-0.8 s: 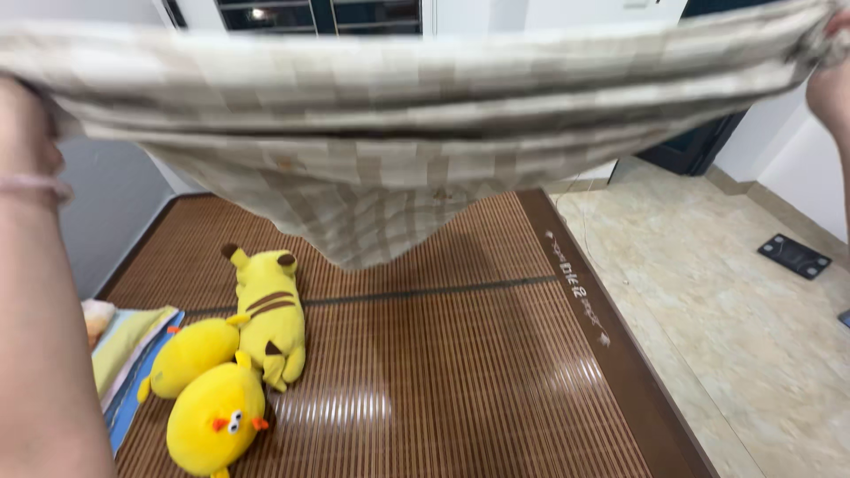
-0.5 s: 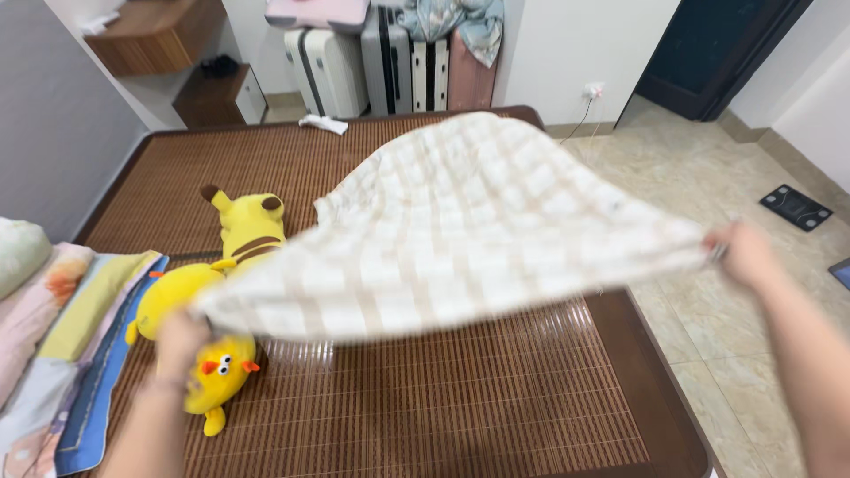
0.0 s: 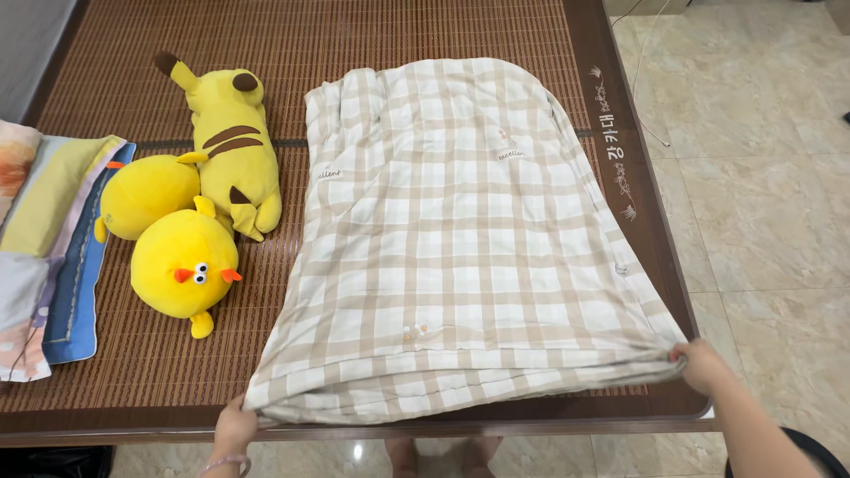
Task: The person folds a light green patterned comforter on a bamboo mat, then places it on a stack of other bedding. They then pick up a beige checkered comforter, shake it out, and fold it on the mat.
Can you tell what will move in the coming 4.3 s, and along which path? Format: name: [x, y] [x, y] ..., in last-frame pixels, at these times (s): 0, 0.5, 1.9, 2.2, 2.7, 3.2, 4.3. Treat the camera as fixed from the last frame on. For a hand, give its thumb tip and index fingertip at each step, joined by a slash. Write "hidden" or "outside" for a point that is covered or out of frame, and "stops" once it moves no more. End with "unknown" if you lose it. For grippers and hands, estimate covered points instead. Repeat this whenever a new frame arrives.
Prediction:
beige checkered comforter: [452, 252] [462, 268] [424, 276] [435, 267] [452, 266] [406, 242] [493, 249]
left hand: [252, 409]/[254, 390] [267, 412]/[273, 404] [355, 390]/[378, 356] [297, 298]/[297, 288] [296, 209]/[293, 215] [266, 136]/[267, 125] [459, 90]/[450, 49]
right hand: [682, 362]/[666, 355] [678, 369]/[661, 360] [392, 430]/[409, 408] outside [452, 477]/[472, 471] outside [676, 450]/[694, 471]

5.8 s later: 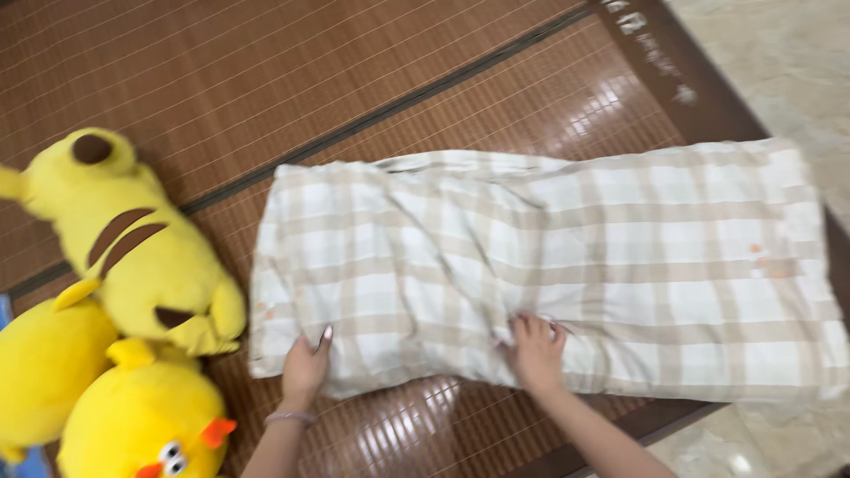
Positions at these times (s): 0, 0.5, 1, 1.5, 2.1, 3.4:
beige checkered comforter: [538, 272] [502, 285] [513, 293] [480, 312] [508, 284] [503, 305]
left hand: [322, 332]/[309, 330] [273, 362]/[250, 372] [288, 395]/[283, 392] [361, 264]/[349, 240] [418, 282]/[399, 249] [384, 309]/[356, 281]
right hand: [505, 338]/[519, 309] [497, 332]/[514, 301] [451, 374]/[452, 335] [545, 226]/[551, 177] [573, 219]/[574, 183] [515, 229]/[518, 188]

